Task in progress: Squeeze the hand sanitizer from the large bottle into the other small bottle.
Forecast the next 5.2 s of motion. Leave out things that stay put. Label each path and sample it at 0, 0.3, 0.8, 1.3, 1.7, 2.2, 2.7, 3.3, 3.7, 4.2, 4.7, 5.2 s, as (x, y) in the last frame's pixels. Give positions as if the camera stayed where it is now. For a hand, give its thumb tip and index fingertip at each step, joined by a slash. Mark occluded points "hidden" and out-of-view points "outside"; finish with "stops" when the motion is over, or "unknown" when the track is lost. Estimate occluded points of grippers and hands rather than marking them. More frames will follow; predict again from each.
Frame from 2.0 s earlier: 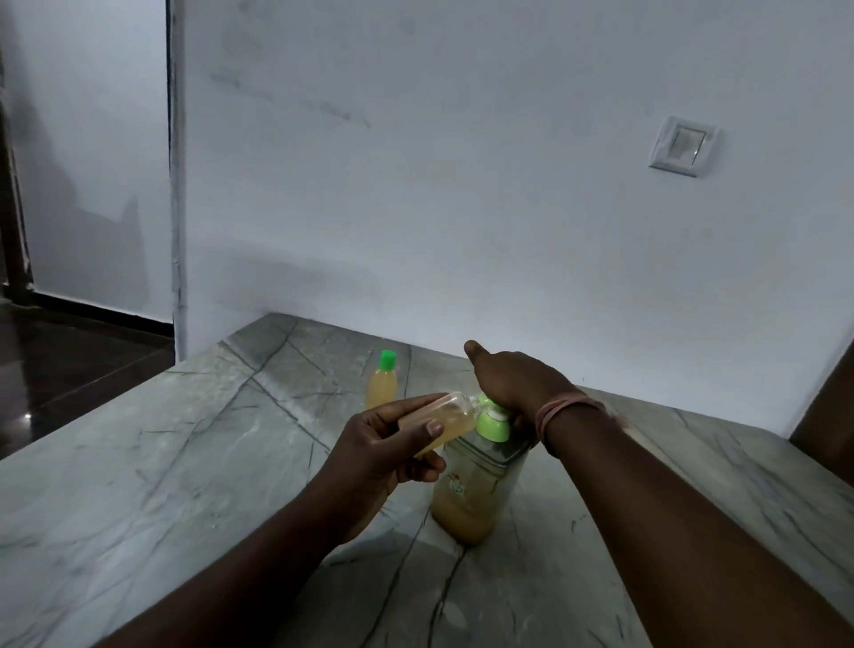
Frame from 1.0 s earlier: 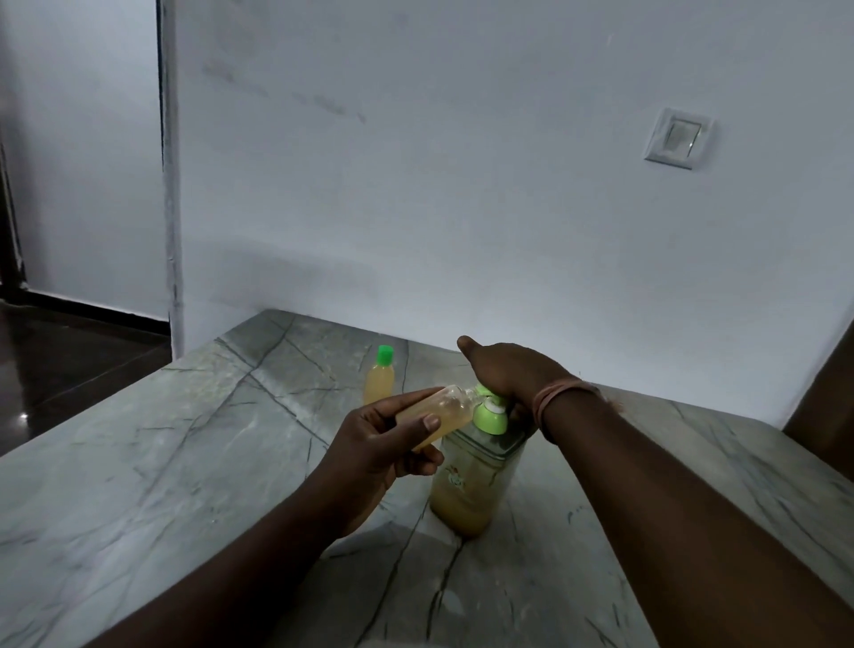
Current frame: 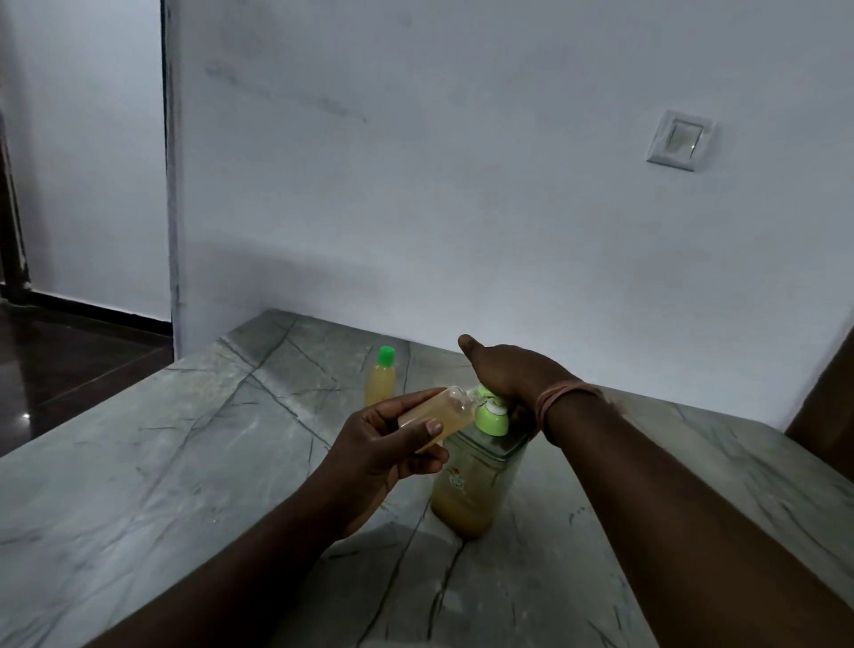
right hand: (466, 330)/(482, 364) (458, 336)/(482, 367) (456, 336)/(477, 382) (457, 333)/(469, 377) (459, 337)/(481, 382) (460, 335)/(479, 382) (462, 335)/(477, 375) (470, 328)/(459, 368) (462, 334)/(486, 370) (466, 329)/(484, 383) (459, 333)/(480, 381) (469, 339)/(476, 373)

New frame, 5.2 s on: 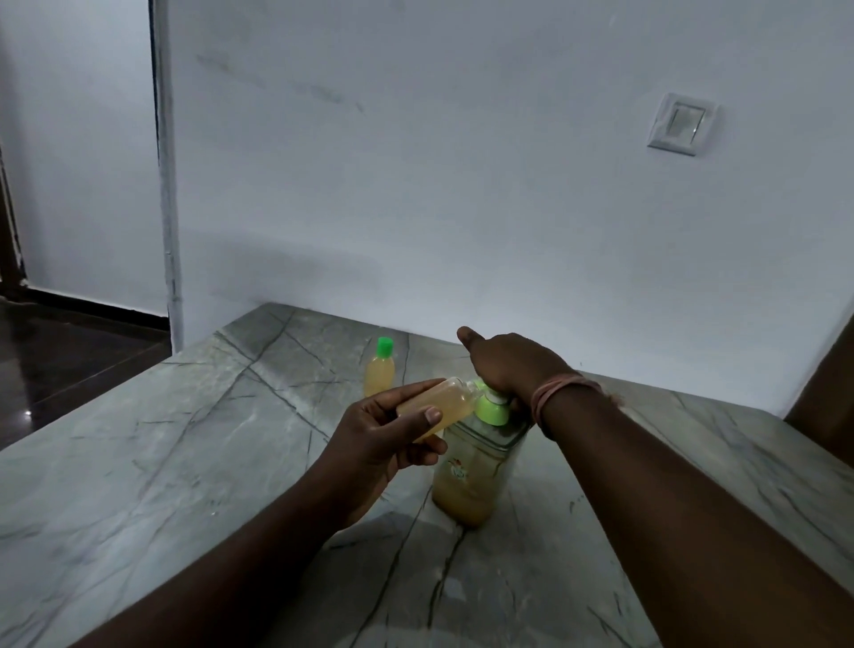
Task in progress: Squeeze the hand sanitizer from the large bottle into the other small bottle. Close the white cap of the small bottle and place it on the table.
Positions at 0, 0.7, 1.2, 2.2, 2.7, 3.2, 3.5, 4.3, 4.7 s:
small clear sanitizer bottle: (436, 406) (436, 404) (434, 403) (435, 404) (434, 404) (434, 404) (433, 407) (399, 394) (325, 367)
large bottle with green pump: (476, 465) (475, 464) (472, 463) (473, 463) (472, 463) (473, 462) (473, 464) (455, 461) (455, 461)
left hand: (436, 416)/(447, 386) (437, 416)/(449, 383) (433, 414)/(444, 383) (434, 415)/(447, 384) (434, 417)/(447, 383) (434, 414)/(444, 383) (426, 415)/(444, 386) (386, 396)/(410, 376) (310, 368)/(327, 350)
right hand: (466, 329)/(474, 363) (460, 318)/(481, 347) (458, 313)/(477, 346) (459, 316)/(478, 344) (458, 318)/(480, 346) (461, 317)/(482, 349) (481, 315)/(486, 357) (498, 288)/(483, 345) (386, 311)/(392, 329)

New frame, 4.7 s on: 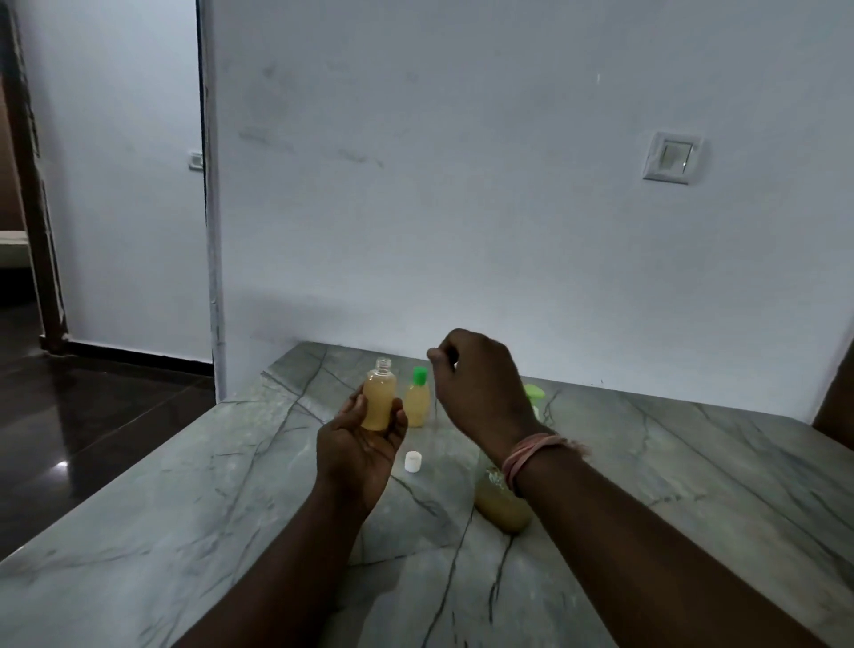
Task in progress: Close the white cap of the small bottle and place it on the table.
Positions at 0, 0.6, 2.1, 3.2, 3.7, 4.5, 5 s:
small clear sanitizer bottle: (379, 397) (376, 405) (397, 404) (418, 413) (407, 406) (453, 400) (462, 407)
white bottle cap: (412, 461) (408, 453) (404, 365) (428, 378) (417, 378) (457, 384) (462, 386)
left hand: (367, 398)/(379, 382) (371, 405)/(381, 390) (390, 391)/(402, 385) (407, 398)/(422, 394) (389, 407)/(418, 399) (373, 398)/(396, 391) (378, 400)/(399, 392)
right hand: (434, 345)/(440, 360) (406, 458)/(411, 448) (374, 342)/(418, 377) (426, 376)/(443, 383) (395, 400)/(415, 402) (447, 408)/(464, 401) (424, 406)/(438, 385)

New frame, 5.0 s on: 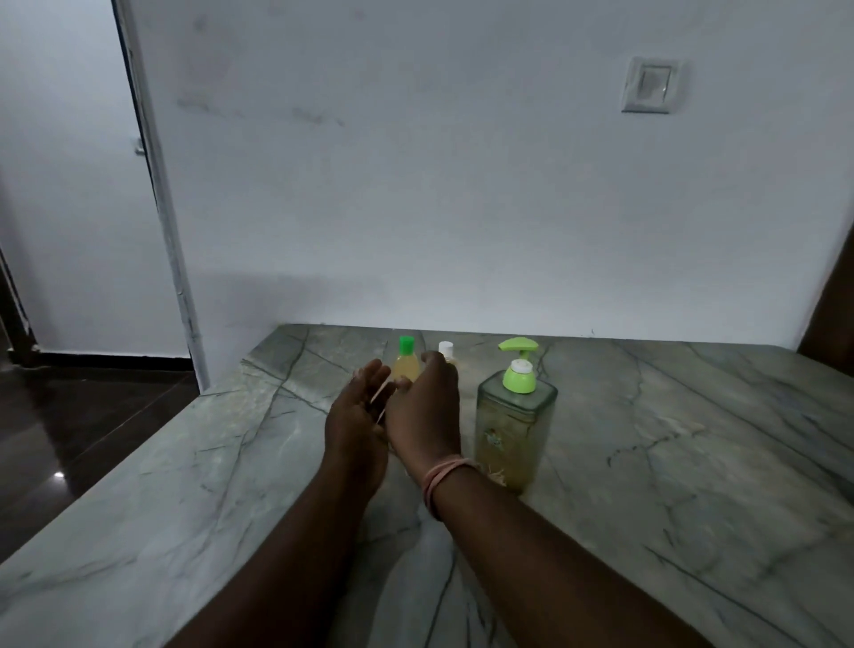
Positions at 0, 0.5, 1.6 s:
large bottle with green pump: (512, 428) (512, 428) (507, 361)
left hand: (361, 374)/(382, 364) (460, 395)/(461, 378) (505, 362)/(486, 348)
right hand: (409, 375)/(422, 351) (516, 411)/(522, 408) (520, 359)/(515, 344)

